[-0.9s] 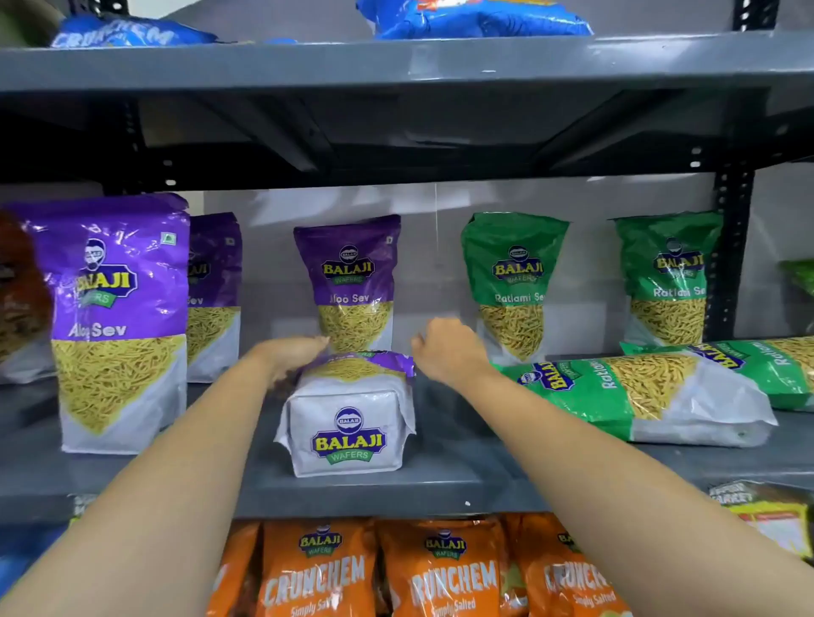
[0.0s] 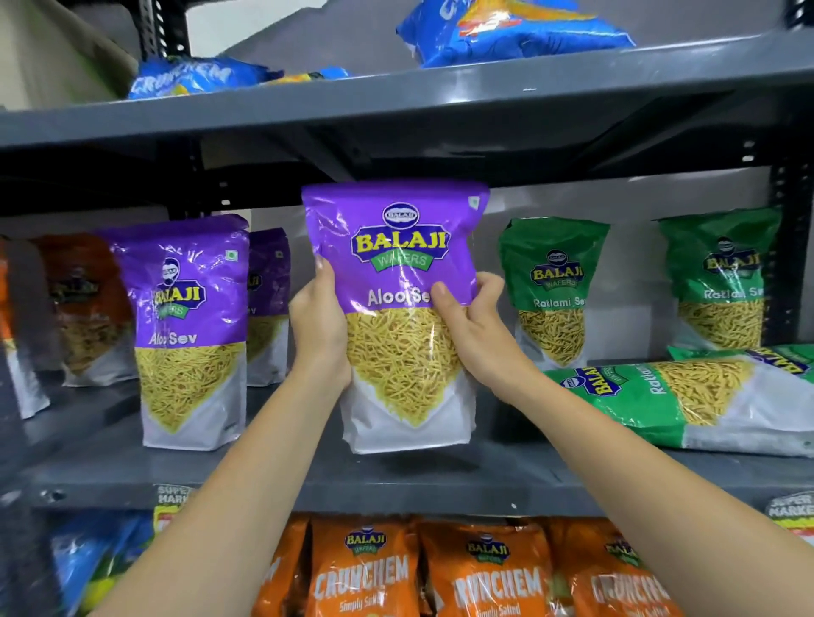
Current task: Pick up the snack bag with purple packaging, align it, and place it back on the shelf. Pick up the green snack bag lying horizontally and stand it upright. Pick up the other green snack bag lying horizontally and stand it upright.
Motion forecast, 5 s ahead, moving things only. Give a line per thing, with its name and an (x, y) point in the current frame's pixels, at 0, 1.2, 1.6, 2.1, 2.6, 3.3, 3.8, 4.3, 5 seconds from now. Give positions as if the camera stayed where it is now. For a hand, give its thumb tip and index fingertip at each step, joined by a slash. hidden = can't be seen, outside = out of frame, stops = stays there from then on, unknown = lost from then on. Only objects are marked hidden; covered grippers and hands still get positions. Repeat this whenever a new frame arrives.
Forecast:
purple Balaji Aloo Sev bag: (398, 315) (366, 334) (347, 332) stops
green Balaji Ratlami Sev bag: (687, 401) (687, 401) (687, 401) (670, 402) (634, 394) (605, 311) (588, 310) (586, 317) (583, 314)
green Balaji Ratlami Sev bag: (769, 360) (769, 360) (769, 360) (769, 360) (769, 360) (769, 360) (769, 360) (769, 360) outside
left hand: (326, 256)/(357, 278) (296, 302)/(321, 299) (381, 347)/(398, 341) (643, 434)/(593, 450) (577, 356)/(570, 379) (530, 284)/(512, 257) (521, 286)/(496, 261) (518, 298)/(514, 291) outside
right hand: (437, 285)/(460, 285) (419, 314)/(418, 329) (506, 239)/(506, 239) (659, 356)/(668, 347) (645, 369)/(657, 386) (650, 345)/(652, 326) (623, 351)/(635, 332) (627, 356)/(631, 331) (808, 319)/outside

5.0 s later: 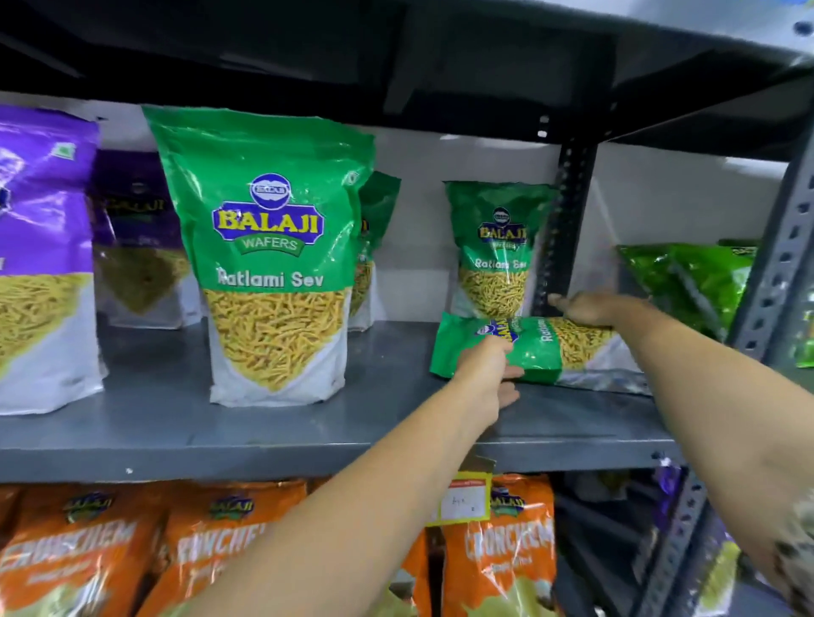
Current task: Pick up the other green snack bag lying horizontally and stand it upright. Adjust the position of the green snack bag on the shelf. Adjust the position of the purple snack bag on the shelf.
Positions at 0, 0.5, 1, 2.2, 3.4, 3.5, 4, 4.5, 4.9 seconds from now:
green Balaji Ratlami Sev bag: (268, 261) (268, 261) (268, 261) (268, 261) (268, 261) (268, 261) (288, 264) (319, 266) (319, 267)
green Balaji Ratlami Sev bag: (560, 352) (546, 353) (518, 281) (508, 275) (539, 277) stops
left hand: (515, 345)/(512, 359) (509, 327)/(480, 337) (458, 268)/(435, 203) (483, 319)/(415, 286) (290, 301)/(257, 256) (230, 303)/(176, 260) (232, 304)/(240, 290) (260, 311)/(238, 284) outside
right hand: (544, 293)/(567, 306) (531, 319)/(543, 318) (552, 272)/(546, 302) (537, 343)/(548, 314) (438, 301)/(492, 245) (340, 339)/(414, 253) (288, 382)/(337, 307) (316, 376)/(400, 294) (107, 322)/(157, 269)

